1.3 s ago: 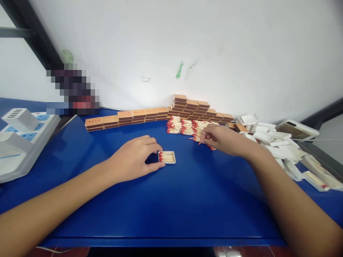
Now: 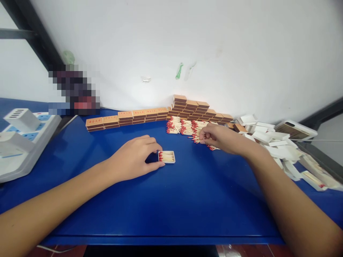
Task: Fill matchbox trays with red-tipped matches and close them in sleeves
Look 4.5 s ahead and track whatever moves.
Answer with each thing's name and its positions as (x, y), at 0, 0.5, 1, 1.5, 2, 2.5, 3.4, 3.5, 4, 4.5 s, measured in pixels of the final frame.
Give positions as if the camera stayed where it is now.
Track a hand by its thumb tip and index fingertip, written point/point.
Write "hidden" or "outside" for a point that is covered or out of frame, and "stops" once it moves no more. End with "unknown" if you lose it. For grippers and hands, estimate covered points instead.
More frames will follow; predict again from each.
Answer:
small bunch of red-tipped matches: (198, 141) (197, 142) (167, 156) (167, 156) hidden hidden hidden hidden hidden hidden
small bunch of red-tipped matches: hidden hidden hidden hidden hidden (198, 142) (194, 145) (192, 146) (190, 146) (187, 145)
right hand: (201, 140)/(204, 143) (201, 141)/(202, 143) (171, 157)/(172, 158) (173, 153)/(168, 156) (207, 136)/(207, 139) (204, 141)/(203, 144) (195, 145)/(197, 147) (194, 147)/(196, 148) (190, 145)/(193, 148) (187, 143)/(191, 148)

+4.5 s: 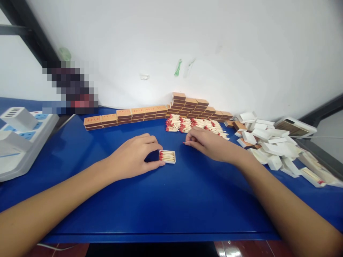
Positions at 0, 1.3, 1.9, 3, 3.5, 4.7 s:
small bunch of red-tipped matches: (186, 143) (183, 143) (167, 155) (166, 156) hidden hidden
left hand: (164, 162)/(164, 152) (164, 163)/(163, 154) (164, 163)/(161, 156) (165, 164)/(163, 156) (166, 163)/(161, 156) (158, 152)/(158, 156)
right hand: (187, 141)/(190, 146) (183, 143)/(185, 145) (171, 155)/(173, 158) (171, 154)/(172, 156) (170, 151)/(170, 152) (172, 147)/(171, 149)

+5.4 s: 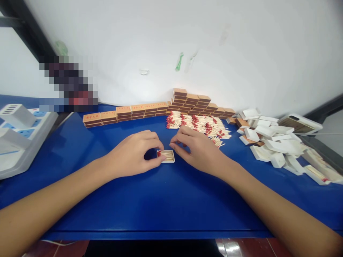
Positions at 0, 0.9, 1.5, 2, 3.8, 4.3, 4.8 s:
white matchbox tray filled with matches: (166, 156) (163, 154) (164, 145) (164, 137) hidden hidden hidden
orange-brown matchbox sleeve: (229, 111) (222, 107) (227, 99) (184, 130) (129, 111) (106, 111) (107, 111)
left hand: (164, 156)/(163, 155) (162, 160)/(160, 153) (162, 151)/(160, 141) (162, 145)/(159, 133) (132, 117)/(121, 110) (112, 116)/(101, 109) (116, 113)/(104, 107)
right hand: (174, 144)/(172, 147) (218, 101)/(223, 110) (226, 102)/(229, 109) (185, 130)/(190, 139) (180, 135)/(173, 129) (189, 127)/(189, 136) (199, 120)/(202, 131)

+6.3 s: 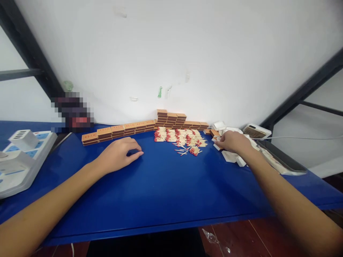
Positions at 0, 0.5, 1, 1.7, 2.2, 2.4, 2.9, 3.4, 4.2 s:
white matchbox tray: (218, 142) (160, 162) (158, 169) (159, 168) (159, 167) (159, 166) (157, 166) (159, 163) (159, 163)
small bunch of red-tipped matches: hidden hidden (183, 152) (180, 152) (176, 154) (179, 155) (178, 154) (166, 158) (158, 168)
left hand: (142, 153)/(141, 154) (154, 172)/(153, 154) (153, 175)/(155, 163) (153, 175)/(153, 167) (154, 173)/(154, 165) (153, 173)/(153, 165) (152, 172)/(152, 164) (154, 169)/(155, 162) (153, 168)/(155, 162)
right hand: (216, 142)/(222, 145) (166, 166)/(167, 168) (187, 153)/(188, 153) (183, 153)/(185, 155) (179, 155)/(182, 158) (181, 154)/(184, 157) (180, 154)/(182, 154) (169, 157)/(170, 159) (173, 153)/(173, 157)

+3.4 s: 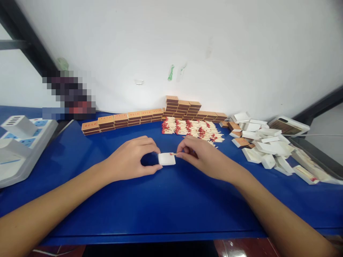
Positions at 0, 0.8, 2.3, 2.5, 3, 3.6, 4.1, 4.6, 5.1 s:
small bunch of red-tipped matches: (175, 154) (165, 165) (165, 165) (165, 165) (165, 165) hidden hidden hidden hidden
small bunch of red-tipped matches: hidden hidden (190, 145) (190, 146) (169, 159) (166, 164) stops
small bunch of red-tipped matches: hidden hidden hidden hidden hidden hidden (178, 145) (193, 147) (193, 146)
right hand: (179, 153)/(180, 155) (183, 149)/(183, 152) (193, 144)/(195, 147) (192, 144)/(195, 148) (175, 157)/(176, 159) (174, 156)/(175, 158) (181, 145)/(185, 149) (195, 143)/(199, 146) (195, 142)/(199, 146)

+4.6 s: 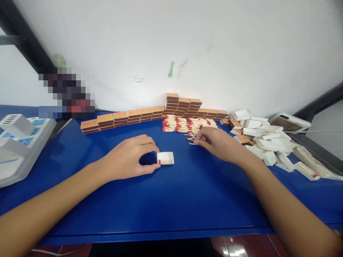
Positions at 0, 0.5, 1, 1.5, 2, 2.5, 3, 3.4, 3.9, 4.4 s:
small bunch of red-tipped matches: (193, 144) (193, 144) (194, 144) (191, 143) (166, 159) (166, 160) (166, 160) (166, 160) hidden hidden
red-tipped match: hidden hidden hidden hidden hidden hidden (190, 140) (183, 141) (167, 156) (167, 155)
right hand: (195, 141)/(199, 144) (195, 140)/(199, 144) (197, 140)/(201, 145) (194, 142)/(197, 146) (170, 156)/(170, 158) (176, 151)/(175, 153) (192, 138)/(191, 141) (185, 139)/(187, 143) (168, 152)/(169, 155) (187, 133)/(191, 138)

